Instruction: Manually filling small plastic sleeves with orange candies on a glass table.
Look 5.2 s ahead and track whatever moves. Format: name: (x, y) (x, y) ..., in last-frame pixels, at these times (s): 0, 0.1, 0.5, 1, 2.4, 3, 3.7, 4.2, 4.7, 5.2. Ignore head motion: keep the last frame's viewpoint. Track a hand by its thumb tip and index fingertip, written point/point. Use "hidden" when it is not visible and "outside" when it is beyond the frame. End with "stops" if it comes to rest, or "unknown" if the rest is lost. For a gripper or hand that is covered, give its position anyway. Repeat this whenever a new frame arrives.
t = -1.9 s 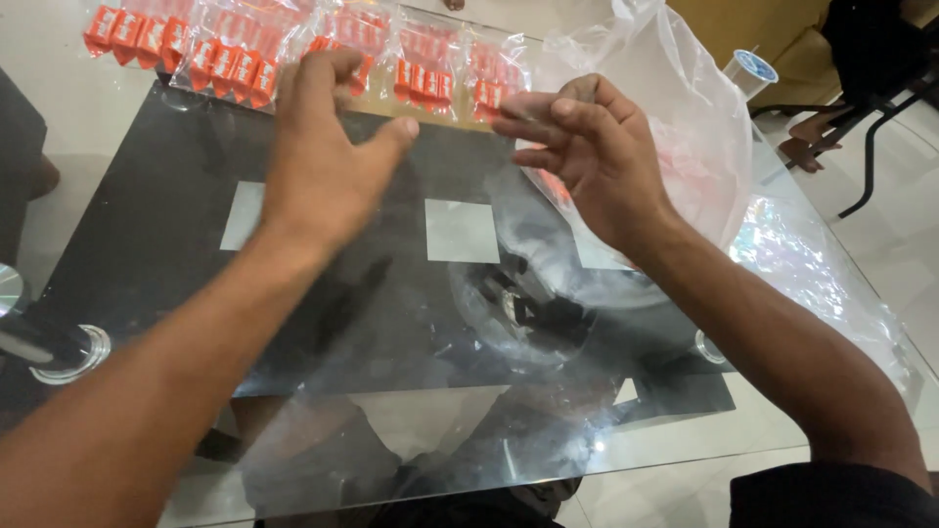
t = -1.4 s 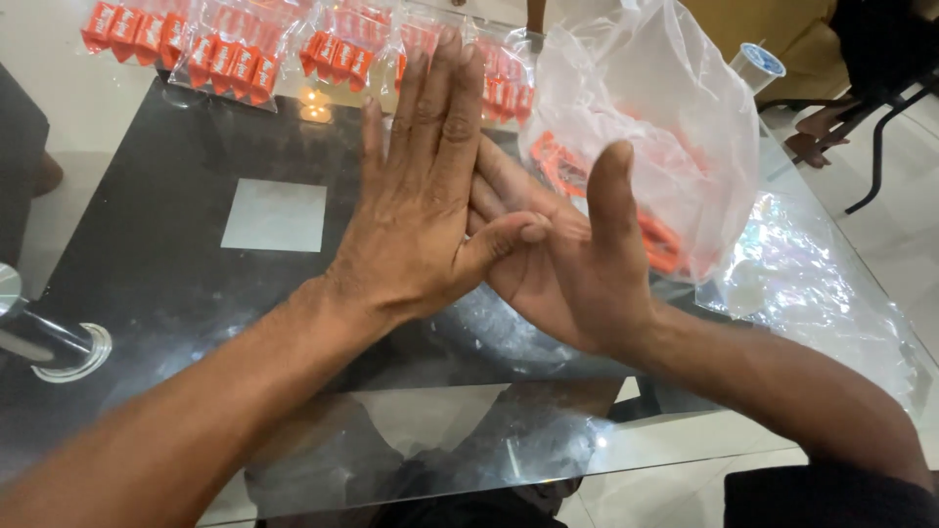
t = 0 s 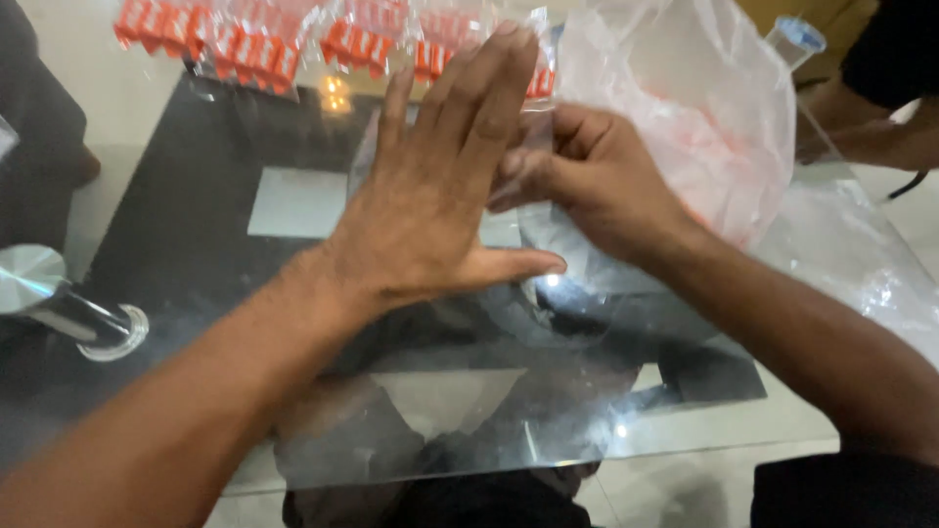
clear plastic sleeve: (455, 169) (474, 165) (482, 168) (493, 180) (489, 171) (484, 169) (487, 187) (495, 188) (495, 193) (497, 196)
white plastic bag of candies: (682, 117) (682, 117) (682, 117) (682, 117) (682, 117) (682, 117) (662, 152) (663, 156) (704, 161) (701, 171)
left hand: (565, 276)/(525, 59) (539, 280)/(507, 44) (483, 236)/(512, 79) (491, 239)/(510, 88) (481, 231)/(470, 63) (470, 230)/(473, 77) (479, 242)/(478, 95) (479, 246)/(488, 98) stops
right hand: (503, 169)/(496, 154) (501, 167)/(503, 161) (492, 181)/(506, 151) (499, 189)/(506, 178) (632, 216)/(487, 140) (715, 83)/(679, 80) (630, 164)/(597, 146) (738, 160)/(722, 140) (620, 268)/(616, 167) (699, 301)/(693, 216)

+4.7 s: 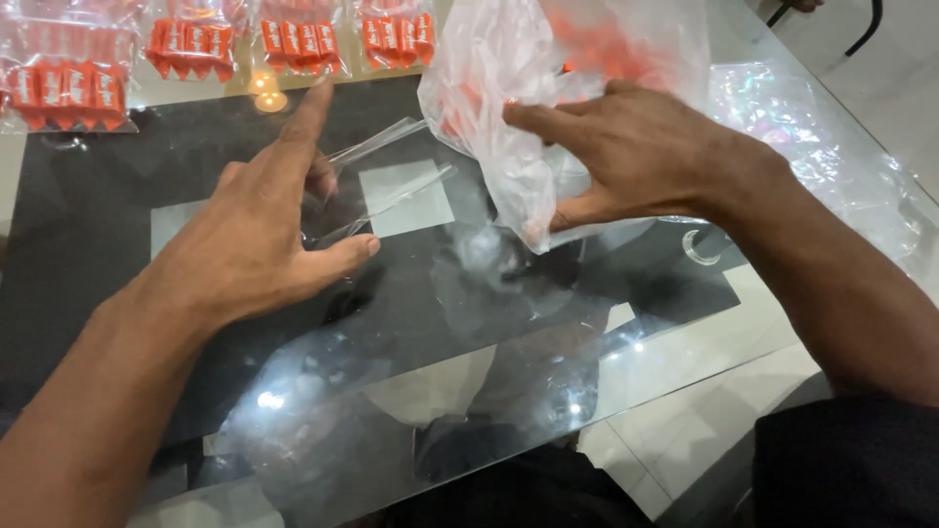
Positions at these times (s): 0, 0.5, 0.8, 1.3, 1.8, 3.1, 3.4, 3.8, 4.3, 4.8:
clear plastic sleeve: (370, 183) (372, 186) (375, 185) (370, 189) (363, 189) (405, 239) (403, 236) (399, 236) (389, 237) (379, 242)
orange wrapped candy: hidden hidden hidden hidden hidden (469, 216) (459, 220) (452, 224) (444, 219) (434, 216)
left hand: (367, 251)/(326, 83) (369, 252)/(324, 85) (370, 251)/(326, 85) (370, 253)/(325, 84) (373, 250)/(328, 88) (401, 287)/(398, 158) (402, 291)/(402, 163) (402, 292)/(402, 162) (404, 294)/(402, 171) (414, 300)/(421, 189)
right hand: (527, 229)/(505, 115) (616, 245)/(600, 148) (645, 151)/(640, 171) (618, 161)/(631, 144) (670, 147)/(655, 151) (475, 226)/(481, 206) (467, 238)/(475, 212) (474, 242)/(461, 207) (475, 226)/(463, 201) (461, 229)/(456, 199)

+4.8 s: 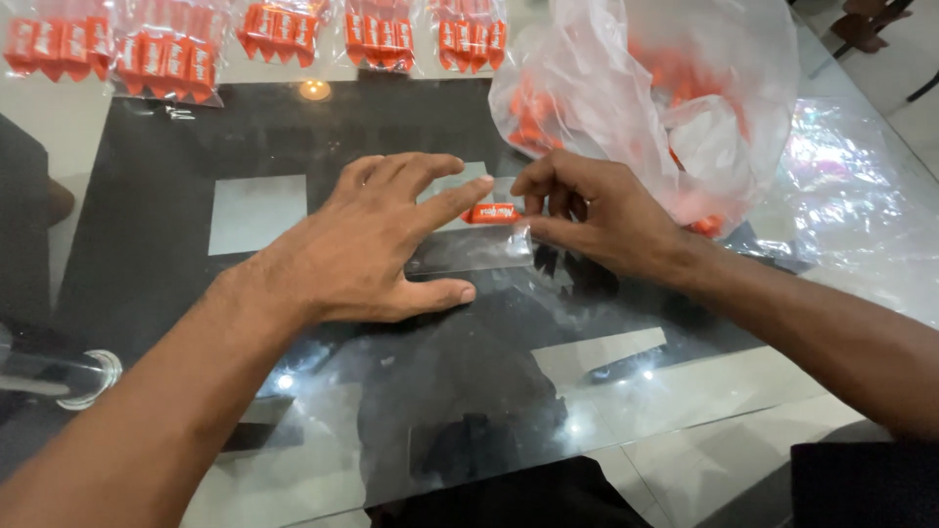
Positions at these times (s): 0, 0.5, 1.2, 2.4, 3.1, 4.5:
left hand: (469, 293)/(488, 186) (469, 302)/(501, 198) (454, 260)/(459, 140) (411, 195)/(401, 92) (448, 259)/(455, 203) (449, 268)/(459, 200)
right hand: (519, 229)/(519, 200) (790, 70)/(753, 51) (640, 165)/(644, 152) (705, 108)/(700, 92) (568, 239)/(541, 217) (555, 243)/(543, 221)

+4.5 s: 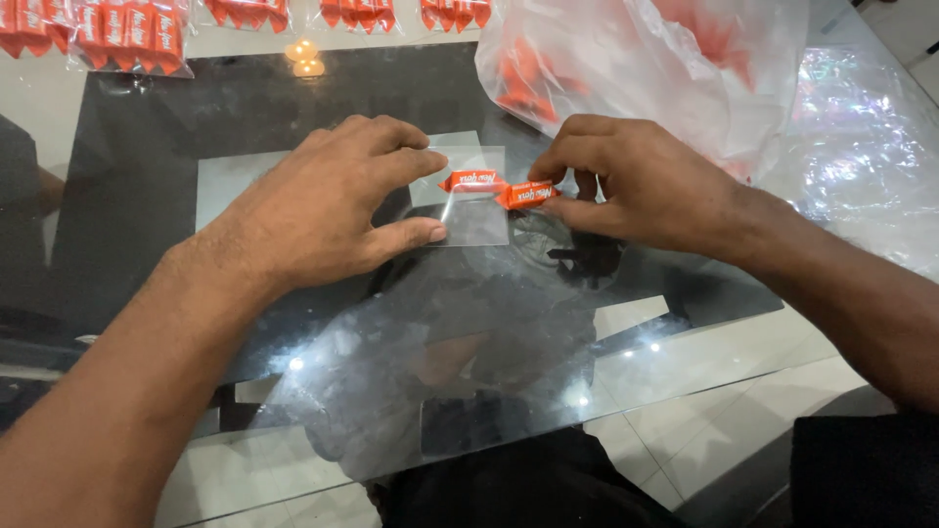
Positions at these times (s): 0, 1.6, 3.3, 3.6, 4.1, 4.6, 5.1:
orange wrapped candy: (528, 194) (477, 203) stops
orange wrapped candy: hidden hidden hidden (642, 85) (508, 168) (549, 167) (534, 164)
left hand: (437, 238)/(445, 167) (439, 236)/(445, 165) (435, 234)/(444, 163) (460, 194)/(463, 125) (491, 200)/(487, 176) (451, 183)/(444, 148) (443, 200)/(442, 169)
right hand: (548, 209)/(535, 187) (713, 10)/(706, 4) outside (648, 115)/(624, 57) (529, 208)/(521, 154) (562, 178)/(558, 162) (552, 175)/(548, 158)

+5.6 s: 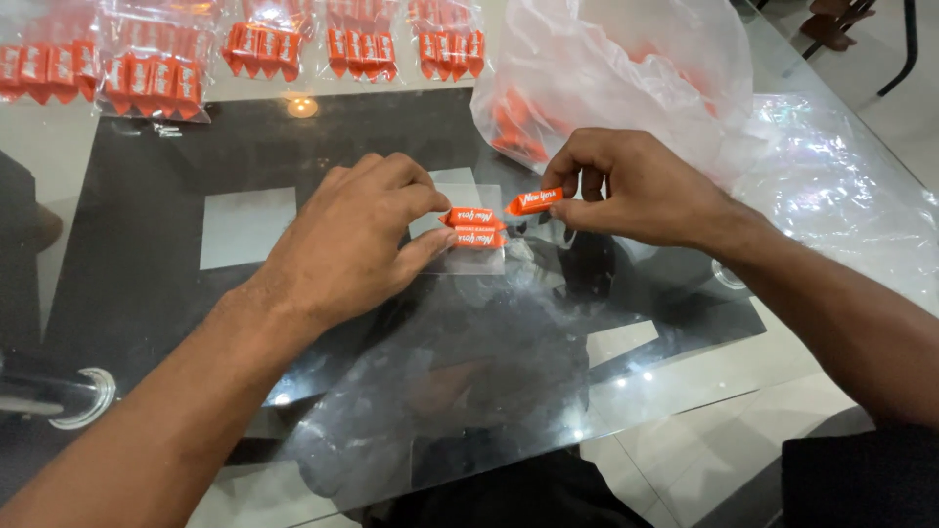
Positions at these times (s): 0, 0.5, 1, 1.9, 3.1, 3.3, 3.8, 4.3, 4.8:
white plastic bag of candies: (616, 81) (616, 81) (616, 81) (616, 81) (623, 113) stops
orange wrapped candy: (537, 201) (521, 204) (501, 198) (475, 197) stops
orange wrapped candy: hidden hidden hidden hidden hidden hidden (698, 127) (558, 240) (539, 241)
left hand: (448, 237)/(447, 213) (449, 242)/(452, 210) (450, 242)/(458, 214) (450, 245)/(458, 208) (472, 281)/(475, 198) (471, 282)/(476, 199) (471, 280)/(476, 198) (463, 249)/(475, 218) (454, 247)/(462, 235)
right hand: (557, 210)/(550, 198) (541, 216)/(531, 203) (519, 213)/(516, 199) (532, 206)/(514, 197) (689, 201)/(709, 204) (674, 204)/(699, 204) (696, 146)/(688, 130) (580, 256)/(564, 230) (560, 249)/(557, 241)

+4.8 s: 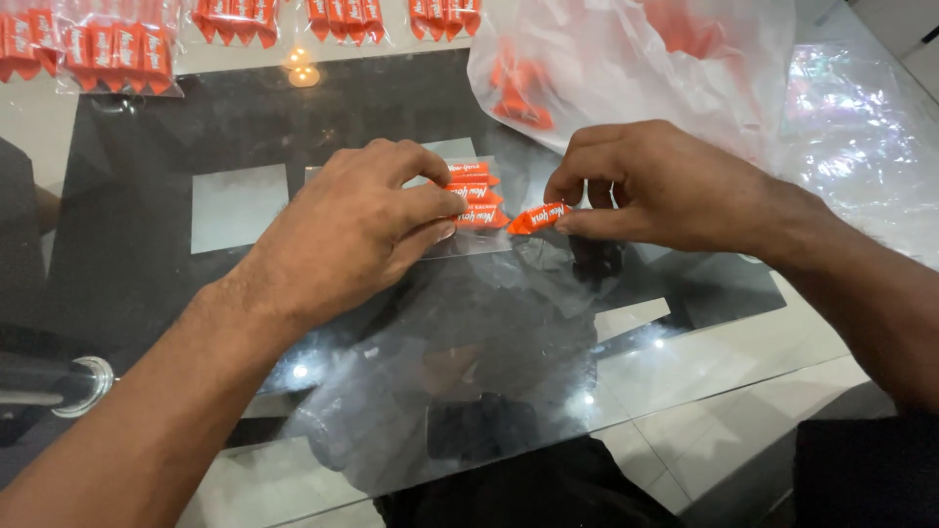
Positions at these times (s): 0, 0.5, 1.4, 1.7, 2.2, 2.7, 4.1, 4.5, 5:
clear plastic sleeve: (418, 211) (412, 207) (411, 183) (418, 181) (413, 168) (421, 157) (447, 151) stops
orange wrapped candy: (472, 194) (472, 194) (475, 197) (478, 201) (479, 200) (465, 193) (468, 189) (469, 181) (465, 162)
orange wrapped candy: (478, 217) (478, 217) (472, 218) (474, 222) (476, 224) hidden (447, 182) (447, 179) (444, 163)
orange wrapped candy: (468, 173) (468, 173) (482, 179) (484, 184) (475, 179) (483, 184) (489, 187) (492, 179) (486, 162)
orange wrapped candy: (538, 219) (511, 232) (471, 241) (472, 246) (472, 243) hidden (421, 196) (422, 196) (421, 188)
left hand: (446, 228)/(454, 214) (446, 228)/(450, 218) (443, 215)/(446, 218) (452, 211)/(420, 211) (485, 259)/(448, 218) (454, 238)/(427, 224) (573, 380)/(501, 236) (576, 378)/(496, 227) (555, 353)/(491, 209)
right hand: (562, 228)/(558, 218) (535, 244)/(527, 227) (505, 246)/(508, 244) (515, 222)/(504, 194) (501, 217)/(476, 188) (504, 199)/(502, 196) (497, 214)/(510, 213) (496, 218)/(510, 219) (496, 227)/(508, 225)

